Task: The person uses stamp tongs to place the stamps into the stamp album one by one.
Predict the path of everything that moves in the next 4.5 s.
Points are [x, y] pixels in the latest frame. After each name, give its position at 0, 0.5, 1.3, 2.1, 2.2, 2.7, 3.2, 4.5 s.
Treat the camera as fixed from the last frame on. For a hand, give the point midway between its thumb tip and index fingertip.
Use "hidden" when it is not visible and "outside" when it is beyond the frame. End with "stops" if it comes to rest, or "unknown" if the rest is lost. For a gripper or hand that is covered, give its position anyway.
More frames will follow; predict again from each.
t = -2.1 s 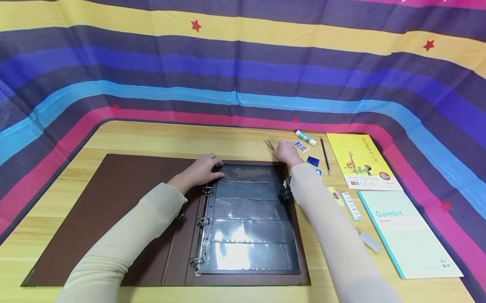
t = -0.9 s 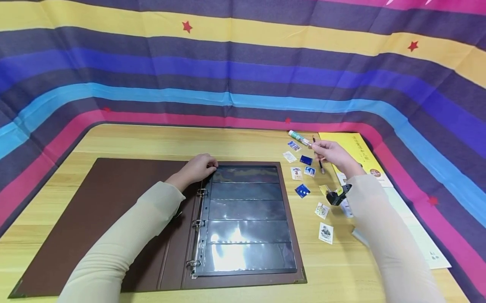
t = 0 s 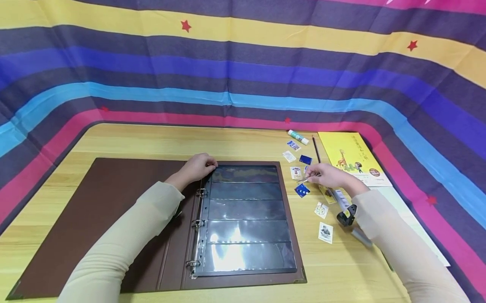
metal stamp tongs: [305, 179] [316, 187] [301, 183] [305, 171] [300, 167] [260, 156] [242, 150] [237, 163]
dark blue stamp with white spots: [301, 190] [301, 190] [300, 196] [297, 183] [292, 177] [249, 165] [232, 157] [228, 171]
right hand: [309, 181] [319, 187] [302, 184] [307, 170] [302, 166] [263, 154] [246, 150] [240, 163]

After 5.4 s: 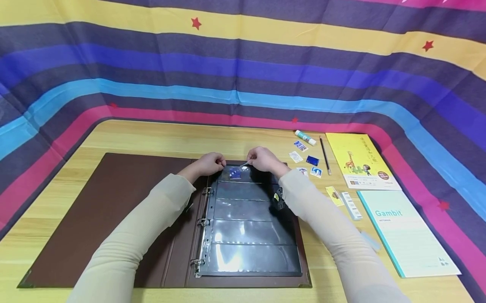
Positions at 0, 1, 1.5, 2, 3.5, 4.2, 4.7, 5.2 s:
metal stamp tongs: [245, 164] [243, 167] [268, 155] [311, 171] [316, 173] [318, 179] stops
pale pink portrait stamp: [303, 172] [303, 172] [303, 172] [303, 172] [304, 173] [305, 182] stops
right hand: [248, 163] [246, 165] [271, 155] [314, 170] [320, 175] [322, 182] stops

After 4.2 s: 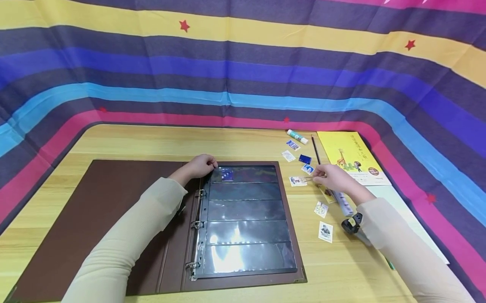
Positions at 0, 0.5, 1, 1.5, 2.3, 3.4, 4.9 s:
metal stamp tongs: [310, 178] [310, 183] [310, 180] [311, 180] [260, 148] [252, 165] [320, 169]
pale pink portrait stamp: [298, 181] [296, 180] [297, 184] [300, 187] [248, 156] [243, 174] [243, 175]
right hand: [315, 180] [316, 186] [316, 183] [316, 182] [264, 149] [254, 164] [326, 171]

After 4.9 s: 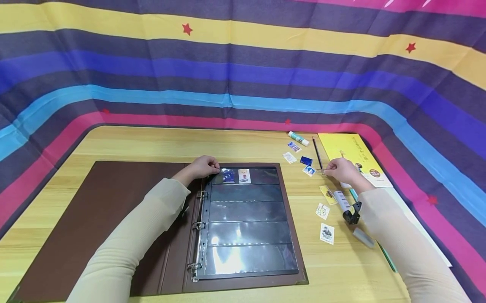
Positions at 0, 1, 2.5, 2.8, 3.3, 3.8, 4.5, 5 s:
metal stamp tongs: [321, 171] [298, 160] [271, 167] [270, 167] [282, 159] [312, 178] [338, 195] [317, 185]
light blue and white stamp: [309, 171] [286, 164] [261, 173] stops
yellow stamp: [328, 194] [328, 194] [328, 194] [328, 194] [328, 194] [328, 194] [328, 195] [310, 183]
left hand: [216, 171] [216, 170] [216, 170] [216, 170] [215, 167] [215, 187] stops
right hand: [328, 172] [304, 161] [274, 166] [274, 165] [287, 160] [318, 180] [343, 199] [322, 189]

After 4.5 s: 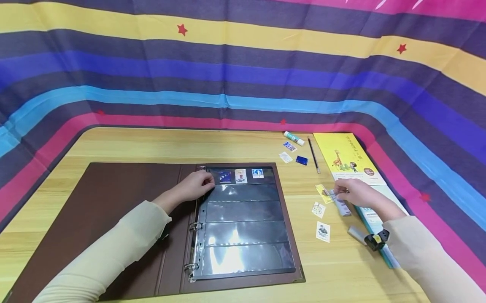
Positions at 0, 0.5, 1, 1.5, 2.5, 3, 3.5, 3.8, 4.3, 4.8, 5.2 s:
metal stamp tongs: [333, 194] [313, 184] [306, 170] [307, 169] [308, 171] [305, 170] [311, 170] [299, 162] [256, 169] [245, 178] [242, 183]
yellow stamp: [324, 194] [307, 182] [306, 182] [306, 182] [301, 181] [301, 182] [299, 177] [285, 172] [240, 175] [230, 185] [228, 190]
right hand: [339, 197] [318, 187] [307, 170] [309, 169] [312, 173] [308, 170] [315, 168] [303, 163] [259, 169] [248, 178] [245, 182]

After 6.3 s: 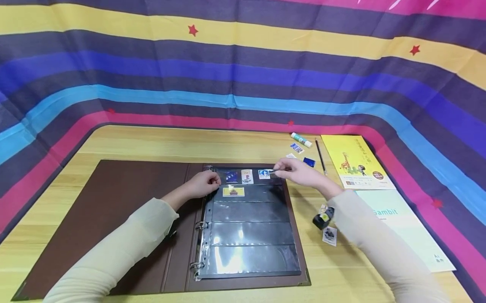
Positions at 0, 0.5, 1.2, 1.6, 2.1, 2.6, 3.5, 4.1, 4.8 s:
metal stamp tongs: [271, 171] [325, 199] [319, 198] [315, 189] [313, 191] [306, 174] [261, 174] [263, 185] [269, 176]
white floral stamp: [325, 212] [325, 212] [316, 202] [312, 198] [310, 200] [296, 183] [251, 180] [255, 192] [255, 192]
right hand: [275, 173] [329, 202] [321, 203] [318, 191] [319, 190] [309, 176] [264, 175] [266, 184] [274, 177]

